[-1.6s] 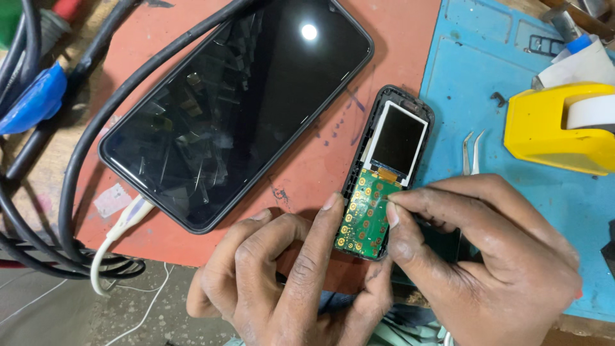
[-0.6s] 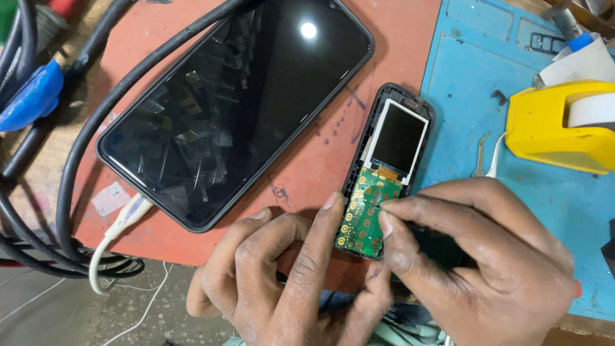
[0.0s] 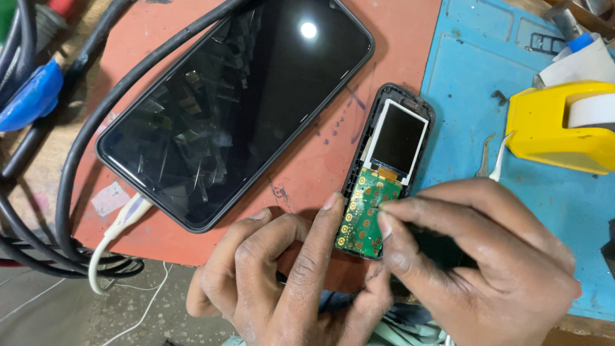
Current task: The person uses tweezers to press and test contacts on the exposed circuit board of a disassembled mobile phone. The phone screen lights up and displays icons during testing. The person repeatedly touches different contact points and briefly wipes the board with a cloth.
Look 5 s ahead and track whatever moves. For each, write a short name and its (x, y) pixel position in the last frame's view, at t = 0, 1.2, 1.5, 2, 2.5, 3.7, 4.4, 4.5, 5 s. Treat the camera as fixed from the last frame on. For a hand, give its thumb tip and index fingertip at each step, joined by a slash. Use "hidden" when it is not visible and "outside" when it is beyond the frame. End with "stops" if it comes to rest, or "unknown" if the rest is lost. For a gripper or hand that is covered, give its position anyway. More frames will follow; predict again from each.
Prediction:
small metal blade piece: (377, 206) (383, 201) (392, 202) (407, 204) hidden (380, 210) (376, 212) hidden hidden
right hand: (378, 220)/(400, 191) (382, 218)/(406, 190) (397, 212)/(419, 186) (413, 217)/(431, 201) (406, 259)/(411, 269) (386, 232)/(405, 203) (374, 234)/(391, 197) (395, 211)/(420, 184) (381, 235)/(397, 199)

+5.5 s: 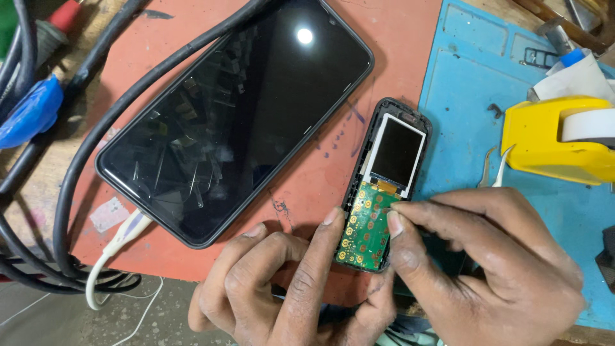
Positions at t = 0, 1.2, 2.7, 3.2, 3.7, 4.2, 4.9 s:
small metal blade piece: hidden hidden (391, 204) (374, 223) hidden hidden hidden
left hand: (389, 278)/(333, 222) (378, 276)/(331, 226) (389, 279)/(336, 223) (388, 282)/(335, 223) (384, 279)/(334, 223) (381, 279)/(332, 221) (371, 280)/(321, 222)
right hand: (394, 225)/(415, 199) (378, 249)/(398, 219) (396, 221)/(419, 195) (372, 249)/(392, 213) (395, 232)/(415, 207) (377, 251)/(397, 221) (393, 274)/(394, 283)

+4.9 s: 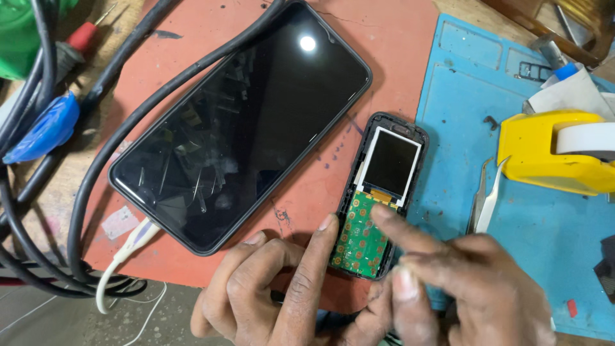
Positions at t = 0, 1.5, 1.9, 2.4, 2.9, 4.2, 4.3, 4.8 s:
curved metal tweezers: (478, 227) (496, 242) (506, 283) (440, 287) (422, 273) (417, 268) (417, 268) (407, 267)
left hand: (371, 288)/(322, 230) (398, 277)/(359, 258) (395, 276)/(356, 262) (393, 267)/(366, 252) (392, 269)/(376, 257) (392, 256)/(380, 242) (390, 255)/(382, 243) (379, 256)/(337, 258)
right hand: (393, 282)/(395, 291) (478, 249)/(493, 238) (483, 274)/(493, 258) (426, 303)/(431, 266) (424, 290)/(435, 270) (413, 287)/(425, 266) (412, 286)/(421, 263) (403, 288)/(410, 265)

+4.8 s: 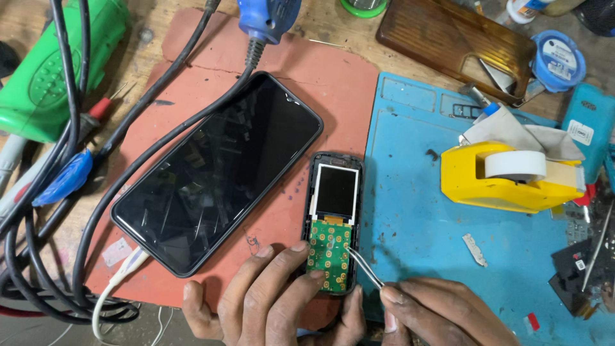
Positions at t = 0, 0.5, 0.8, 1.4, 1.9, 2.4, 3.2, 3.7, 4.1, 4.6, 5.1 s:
curved metal tweezers: (382, 288) (351, 280) (360, 273) (384, 288) (391, 290) (401, 291) (400, 293) (415, 267) (399, 250) (397, 250) (406, 250)
left hand: (357, 279)/(316, 281) (294, 282)/(283, 268) (300, 272)/(285, 251) (343, 272)/(301, 254) (326, 302)/(292, 301) (299, 336)/(283, 309) (328, 312)/(299, 274) (324, 301)/(296, 272) (318, 296)/(291, 271) (312, 294)/(285, 269) (321, 293)/(293, 270)
right hand: (386, 312)/(387, 287) (364, 286)/(369, 295) (369, 297)/(359, 275) (378, 296)/(386, 273) (386, 297)/(398, 277) (399, 297)/(413, 281) (398, 300)/(411, 283) (398, 276)/(406, 258) (368, 275)/(391, 241) (368, 277)/(391, 244) (380, 277)/(404, 247)

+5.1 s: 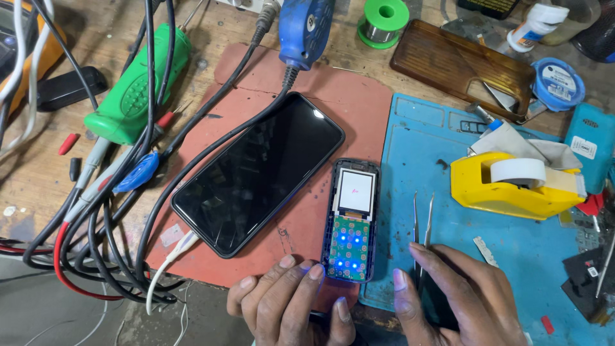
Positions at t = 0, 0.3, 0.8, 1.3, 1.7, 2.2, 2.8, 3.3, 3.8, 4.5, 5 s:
curved metal tweezers: (420, 253) (444, 256) (433, 255) (420, 261) (417, 261) (403, 251) (406, 255) stops
stained white cloth: (519, 146) (519, 146) (519, 146) (519, 146) (519, 146) (519, 146) (523, 145) (487, 244) (433, 291) (449, 299) (367, 244)
left hand: (339, 295)/(313, 270) (341, 296)/(315, 271) (338, 299)/(312, 273) (337, 299)/(313, 273) (337, 301)/(313, 274) (334, 297)/(311, 272) (335, 293)/(312, 267) (361, 286)/(313, 261) (372, 284)/(309, 243) (375, 280)/(315, 242) (373, 281)/(314, 242)
right hand: (396, 283)/(419, 253) (420, 285)/(449, 253) (400, 294)/(436, 258) (397, 295)/(415, 267) (396, 293)/(413, 263) (399, 284)/(416, 251) (603, 146)/(583, 156) (521, 240)/(536, 241) (402, 272)/(429, 269) (462, 293)/(478, 288) (395, 282)/(385, 247)

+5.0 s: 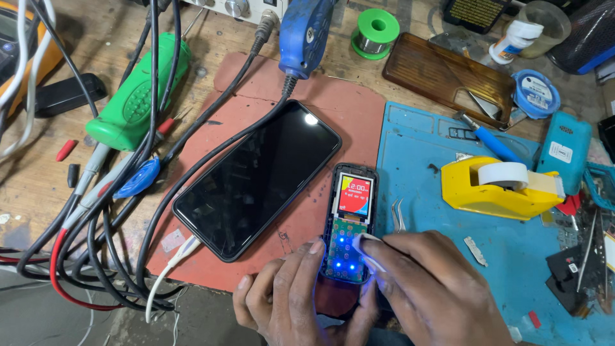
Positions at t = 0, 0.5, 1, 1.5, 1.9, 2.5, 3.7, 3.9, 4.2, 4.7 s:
disassembled keypad phone with green circuit board: (351, 222) (354, 225) (352, 221) (351, 218) (361, 215) (360, 206) (377, 210) (375, 210) (374, 210) (370, 213)
curved metal tweezers: (399, 221) (399, 221) (399, 221) (409, 244) (453, 257) (477, 304) (427, 305) (423, 304) stops
stained white cloth: (365, 246) (364, 253) (420, 250) (442, 233) stops
left hand: (369, 283)/(312, 246) (364, 281)/(317, 255) (373, 278)/(322, 248) (382, 253)/(321, 184) (386, 255)/(351, 206) (364, 225)/(365, 216) (381, 231)/(380, 218) (380, 232)/(379, 218) (377, 232)/(377, 223) (374, 234)/(373, 216)
right hand: (390, 284)/(380, 249) (378, 307)/(359, 272) (423, 280)/(404, 248) (405, 247)/(417, 228) (456, 251)/(488, 232) (464, 293)/(473, 252) (411, 315)/(425, 288) (406, 309)/(422, 281) (403, 311)/(417, 276) (400, 314)/(410, 276)

